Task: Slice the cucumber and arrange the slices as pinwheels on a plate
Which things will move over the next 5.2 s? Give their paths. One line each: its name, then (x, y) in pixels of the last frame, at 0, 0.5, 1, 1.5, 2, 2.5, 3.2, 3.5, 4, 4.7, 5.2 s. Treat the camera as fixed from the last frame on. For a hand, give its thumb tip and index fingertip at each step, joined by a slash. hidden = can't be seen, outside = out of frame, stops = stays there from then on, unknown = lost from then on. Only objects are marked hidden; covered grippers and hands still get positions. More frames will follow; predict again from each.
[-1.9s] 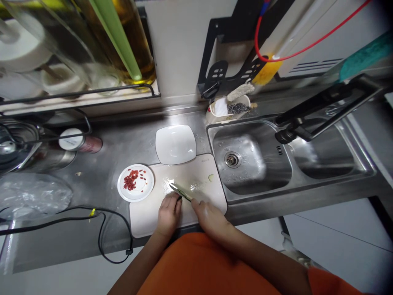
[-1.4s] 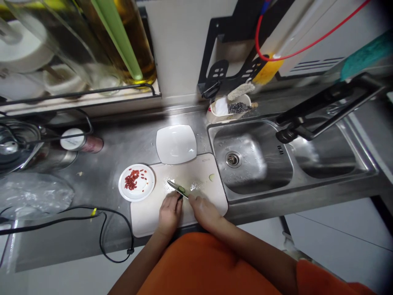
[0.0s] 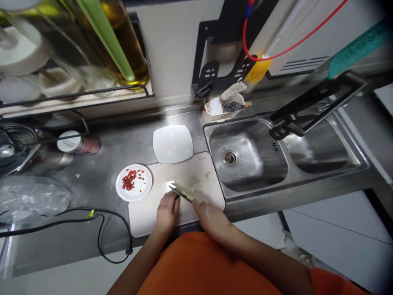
kitchen knife: (184, 194) (181, 192) (178, 189) (187, 185) (185, 194) (184, 194) (180, 191) (178, 189) (184, 187) (185, 195) (184, 194)
right hand: (203, 207)/(196, 207) (200, 205)/(194, 205) (193, 200)/(189, 200) (203, 200)/(195, 195) (203, 209)/(197, 207) (202, 207)/(197, 207) (196, 203)/(192, 203) (192, 200)/(188, 200) (198, 200)/(192, 197) (204, 210)/(198, 208) (202, 208)/(196, 208)

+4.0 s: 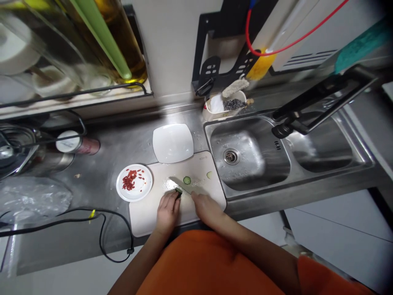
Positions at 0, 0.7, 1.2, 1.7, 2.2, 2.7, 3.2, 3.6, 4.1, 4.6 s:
kitchen knife: (184, 187) (186, 195) (185, 194) (182, 192) (179, 189) (187, 187) (186, 195) (186, 195) (183, 193) (180, 191)
right hand: (199, 200)/(193, 197) (205, 210)/(199, 208) (203, 208)/(197, 207) (200, 205)/(194, 205) (193, 200)/(189, 201) (203, 202)/(196, 198) (204, 210)/(199, 208) (203, 209)/(198, 208) (200, 206)/(195, 206) (195, 202)/(190, 201)

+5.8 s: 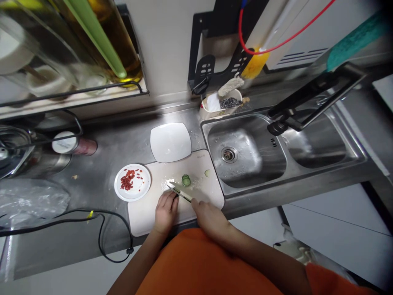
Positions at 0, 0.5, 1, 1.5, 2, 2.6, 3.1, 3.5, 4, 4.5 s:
kitchen knife: (183, 193) (182, 192) (179, 190) (176, 188) (177, 188) (189, 186) (195, 187) (200, 195) (199, 204) (195, 193)
dark green cucumber: (174, 194) (174, 194) (174, 195) (175, 195) (163, 204) (133, 216) (132, 221) stops
round cucumber slice: hidden hidden hidden hidden hidden (185, 180) (185, 178) (184, 177) (182, 177) (170, 183)
round cucumber slice: hidden hidden hidden hidden hidden (189, 189) (190, 191) (186, 182) stops
left hand: (177, 199)/(177, 193) (177, 198)/(178, 193) (177, 198)/(178, 193) (176, 198)/(178, 192) (165, 206)/(166, 199) (137, 213)/(134, 208) (191, 189)/(189, 182) (186, 180)/(186, 176) (181, 180)/(180, 180) (168, 184)/(169, 177)
right hand: (201, 207)/(195, 205) (200, 205)/(195, 205) (196, 202)/(191, 202) (190, 198)/(186, 199) (191, 199)/(187, 198) (202, 191)/(199, 187) (202, 189)/(199, 187) (208, 198)/(205, 197) (214, 210)/(211, 210) (208, 199)/(208, 202)

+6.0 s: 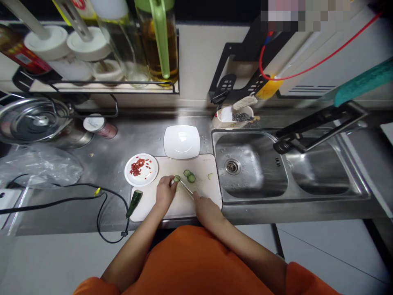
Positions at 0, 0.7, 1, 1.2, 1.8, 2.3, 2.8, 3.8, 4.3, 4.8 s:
kitchen knife: (187, 188) (190, 192) (195, 196) (196, 196) (198, 195) (198, 195) (198, 195) (191, 189) stops
round cucumber slice: (177, 179) (177, 178) (175, 179) (163, 183) (159, 183) stops
round cucumber slice: (187, 173) (187, 173) (187, 173) (187, 173) (187, 173) (188, 175) (179, 181) stops
left hand: (176, 181)/(175, 177) (176, 181)/(175, 178) (173, 180)/(172, 181) (160, 183)/(161, 182) (181, 176)/(181, 170) (185, 175)/(187, 174) (178, 177)/(185, 175) (178, 183)/(178, 179) stops
right hand: (201, 202)/(194, 198) (205, 210)/(197, 201) (215, 216)/(205, 208) (217, 215)/(207, 208) (218, 213)/(208, 206) (218, 213)/(208, 206) (217, 211)/(208, 205) (205, 203)/(198, 198) stops

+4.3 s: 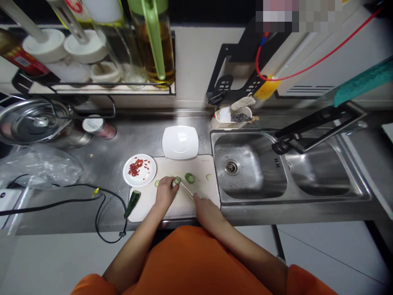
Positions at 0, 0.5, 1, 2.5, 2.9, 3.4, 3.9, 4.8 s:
kitchen knife: (187, 189) (187, 189) (193, 195) (197, 199) (197, 198) (197, 198) (194, 195) (186, 190)
round cucumber slice: (177, 179) (177, 179) (178, 180) (156, 183) stops
round cucumber slice: (192, 179) (192, 179) (192, 179) (192, 179) (191, 177) (189, 174) (175, 181) (175, 180)
left hand: (176, 183)/(176, 179) (176, 183)/(176, 179) (176, 183)/(176, 180) (190, 179)/(192, 178) (187, 177)/(189, 177) (185, 173)/(186, 174) (175, 179)/(181, 176) (174, 183)/(173, 180)
right hand: (202, 204)/(195, 200) (201, 204)/(194, 199) (210, 213)/(202, 204) (215, 215)/(206, 209) (216, 215)/(206, 209) (216, 216)/(207, 209) (214, 212)/(204, 206) (200, 204)/(194, 201)

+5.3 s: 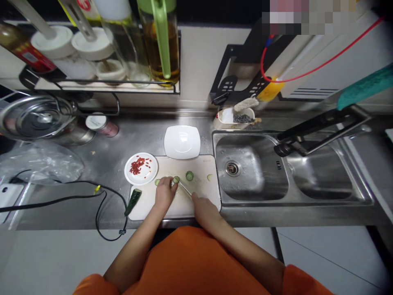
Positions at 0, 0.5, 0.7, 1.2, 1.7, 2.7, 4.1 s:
kitchen knife: (186, 189) (190, 194) (193, 196) (193, 196) (193, 196) (193, 196) (188, 190)
round cucumber slice: (176, 179) (176, 180) (176, 180) (160, 180) stops
round cucumber slice: (190, 175) (190, 175) (190, 175) (190, 175) (190, 175) (185, 177) (177, 180)
left hand: (176, 182)/(175, 180) (175, 183)/(174, 179) (175, 183)/(174, 180) (159, 182)/(159, 181) (162, 184)/(163, 180) (184, 178)/(184, 176) (176, 182)/(177, 179)
right hand: (200, 203)/(193, 200) (206, 211)/(199, 205) (211, 213)/(202, 208) (211, 214)/(203, 208) (211, 212)/(202, 207) (211, 214)/(202, 208) (201, 204)/(195, 200)

